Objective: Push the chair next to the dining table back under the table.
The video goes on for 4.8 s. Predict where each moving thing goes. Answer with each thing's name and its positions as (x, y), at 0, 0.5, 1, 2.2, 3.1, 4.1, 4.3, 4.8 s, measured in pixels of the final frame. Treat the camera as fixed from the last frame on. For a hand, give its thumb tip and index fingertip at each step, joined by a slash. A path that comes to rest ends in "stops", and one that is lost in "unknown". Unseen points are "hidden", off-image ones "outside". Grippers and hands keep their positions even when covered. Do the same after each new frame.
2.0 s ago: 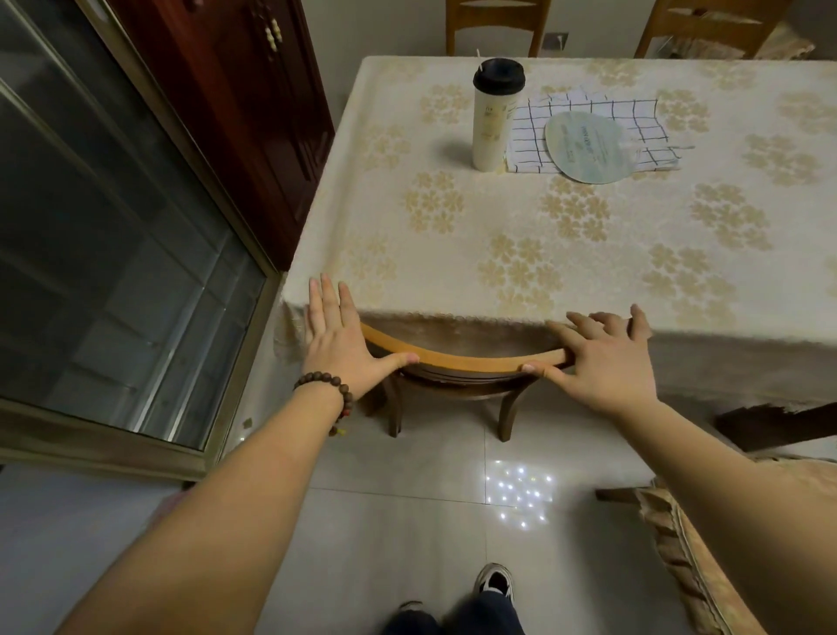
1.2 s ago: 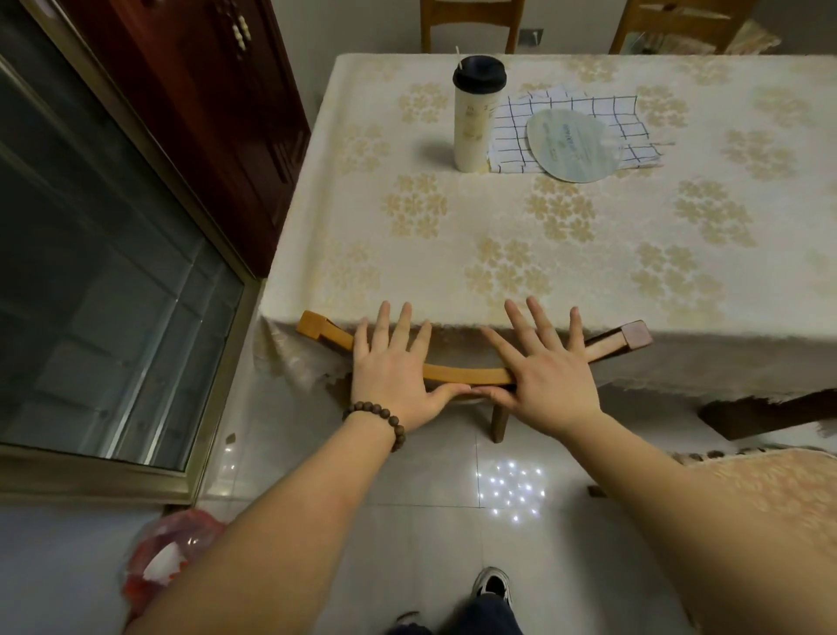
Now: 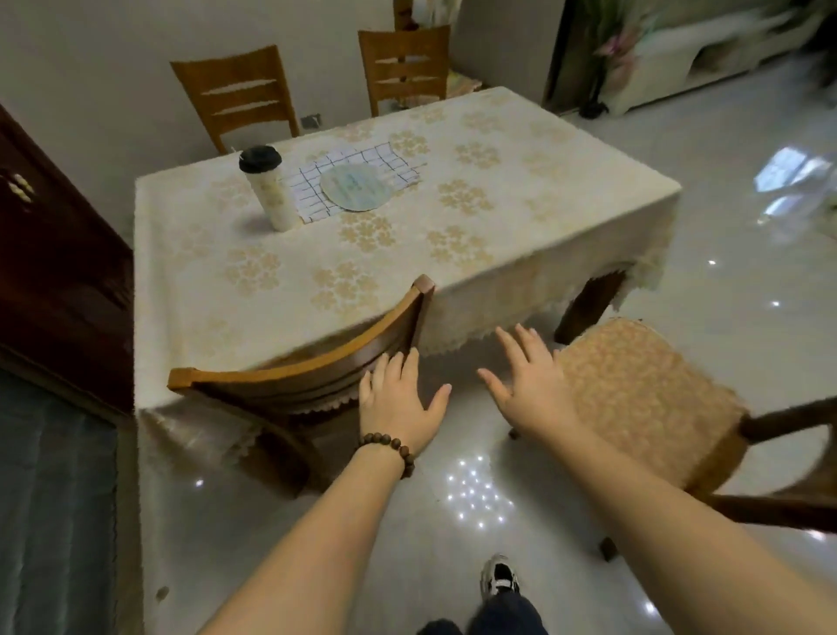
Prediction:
wooden dining chair: (680, 426) (680, 426) (680, 426) (727, 429) (678, 417) (581, 337) (571, 323) (548, 296)
left hand: (446, 378)/(410, 341) (679, 513)/(636, 448) outside outside outside (688, 295)/(625, 271) (660, 278)/(602, 252) (615, 237)/(562, 213)
right hand: (481, 366)/(501, 323) (739, 518)/(767, 477) outside outside outside (710, 284)/(686, 257) (683, 264)/(660, 240) (632, 230)/(616, 210)

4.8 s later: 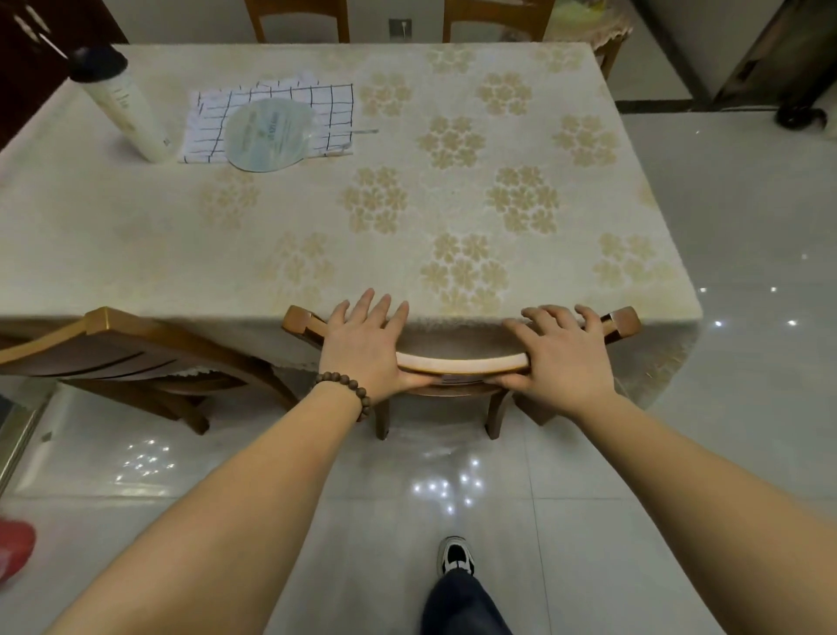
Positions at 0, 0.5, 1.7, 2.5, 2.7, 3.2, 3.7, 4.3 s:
wooden dining chair: (455, 369) (455, 369) (495, 373) (486, 365) (485, 366) (446, 360) stops
left hand: (442, 375)/(407, 295) (425, 370)/(391, 295) (487, 371)/(424, 333) (512, 368)/(463, 301) (507, 373)/(458, 320) (675, 455)/(606, 385) outside outside
right hand: (491, 373)/(510, 323) (503, 373)/(519, 301) (590, 374)/(597, 333) (533, 374)/(542, 307) (556, 363)/(564, 304) (738, 470)/(761, 403) outside outside

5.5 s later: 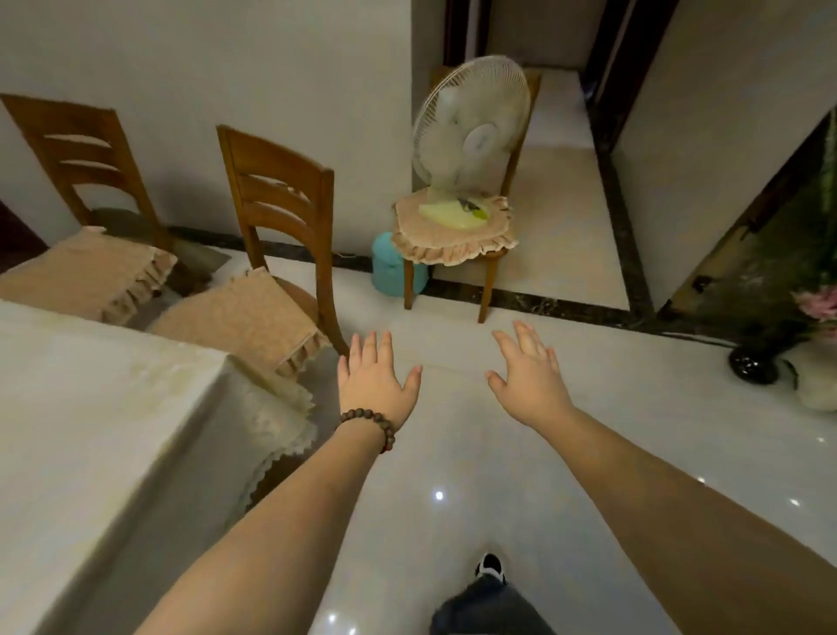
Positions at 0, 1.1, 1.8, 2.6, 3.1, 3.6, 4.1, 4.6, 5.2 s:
wooden dining chair: (268, 281) (268, 281) (268, 265) (270, 282) (257, 299) (222, 324) (208, 346) (218, 337) (198, 339)
left hand: (417, 358)/(384, 326) (369, 125)/(340, 113) (316, 135)/(279, 133) (310, 173)/(309, 179) (301, 189)/(299, 194) (249, 219)/(249, 224) (215, 215)/(210, 222) (201, 184)/(187, 215) (180, 191)/(179, 221)
right hand: (490, 365)/(498, 325) (399, 145)/(386, 124) (311, 141)/(279, 118) (289, 160)/(279, 165) (274, 172)/(267, 176) (222, 199)/(218, 205) (186, 204)/(178, 201) (167, 191)/(139, 196) (125, 196)/(109, 193)

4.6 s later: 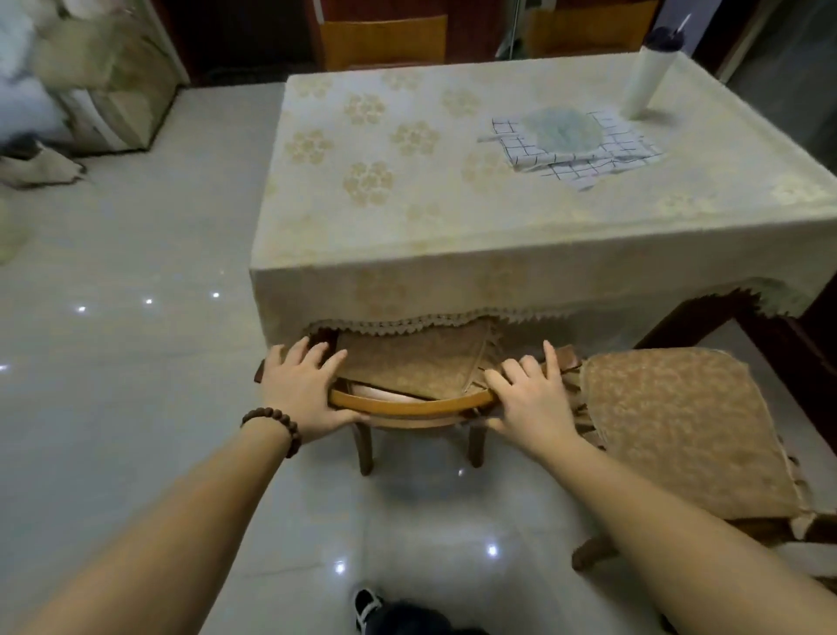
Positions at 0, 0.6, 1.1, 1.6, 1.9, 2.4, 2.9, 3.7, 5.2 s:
wooden dining chair: (416, 402) (439, 388) (419, 339) (405, 303) (403, 302) (424, 324) (449, 301) (429, 301) (513, 316)
left hand: (374, 410)/(347, 343) (410, 394)/(370, 348) (382, 326)/(349, 290) (363, 279)/(334, 256) (363, 273)/(338, 245) (373, 294)/(352, 276) (415, 269)/(386, 263) (397, 269)/(374, 237) outside
right hand: (488, 433)/(494, 385) (520, 381)/(530, 363) (479, 320)/(489, 307) (447, 270)/(464, 265) (446, 274)/(460, 262) (481, 316)/(482, 294) (498, 267)/(495, 261) (468, 268)/(469, 235) outside

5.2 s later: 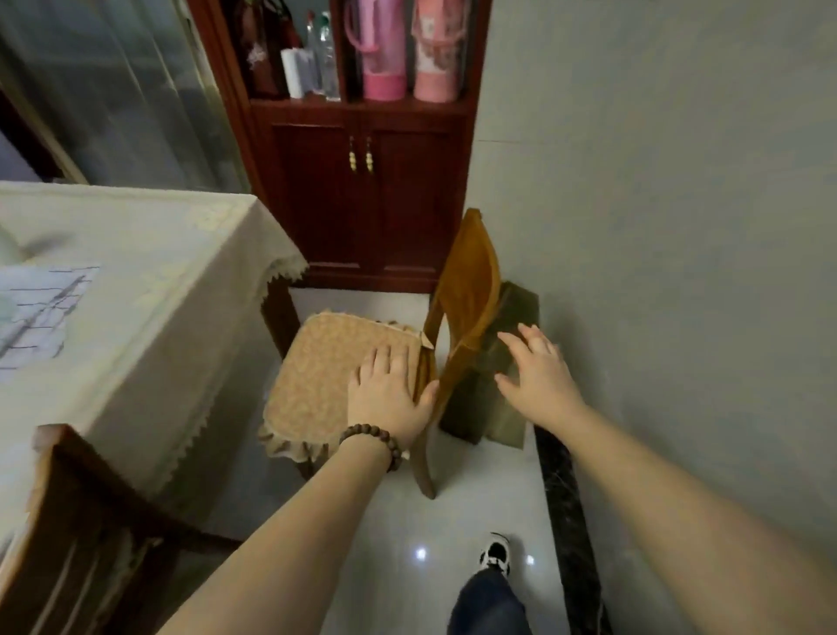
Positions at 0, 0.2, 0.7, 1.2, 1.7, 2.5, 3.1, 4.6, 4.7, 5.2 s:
wooden dining chair: (412, 354) (412, 354) (412, 354) (456, 293) (418, 279) (379, 252) (315, 262) (272, 257) (264, 258) (242, 268)
left hand: (436, 372)/(402, 334) (492, 358)/(461, 320) (545, 282)/(503, 258) (499, 298)/(471, 290) (441, 282)/(416, 286) (399, 260)/(383, 273) (322, 269)/(304, 280) (267, 273)/(215, 268) (254, 275)/(201, 269) (230, 274)/(199, 305)
right hand: (495, 367)/(501, 324) (554, 368)/(561, 328) (578, 285)/(574, 253) (495, 271)/(474, 231) (445, 255)/(437, 254) (396, 231)/(391, 228) (337, 241)/(329, 235) (286, 232)/(282, 231) (278, 234)/(275, 231) (257, 251)/(243, 249)

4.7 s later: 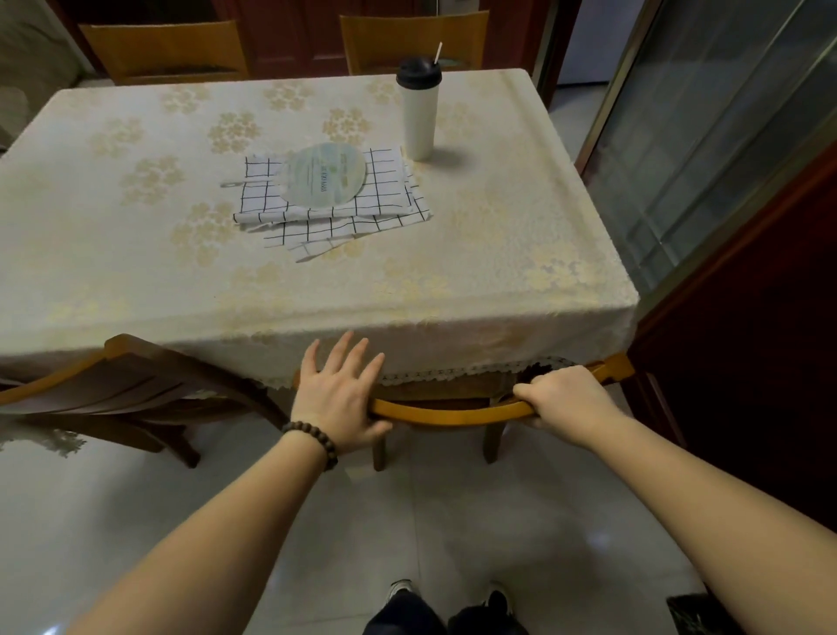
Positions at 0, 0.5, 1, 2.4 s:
wooden dining chair: (447, 412) (420, 389) (430, 370) (431, 366)
left hand: (398, 419)/(384, 346) (377, 392)/(343, 366) (384, 373)/(366, 320) (418, 360)/(353, 298)
right hand: (515, 407)/(522, 398) (464, 392)/(470, 365) (476, 365)/(492, 350) (453, 348)/(483, 291)

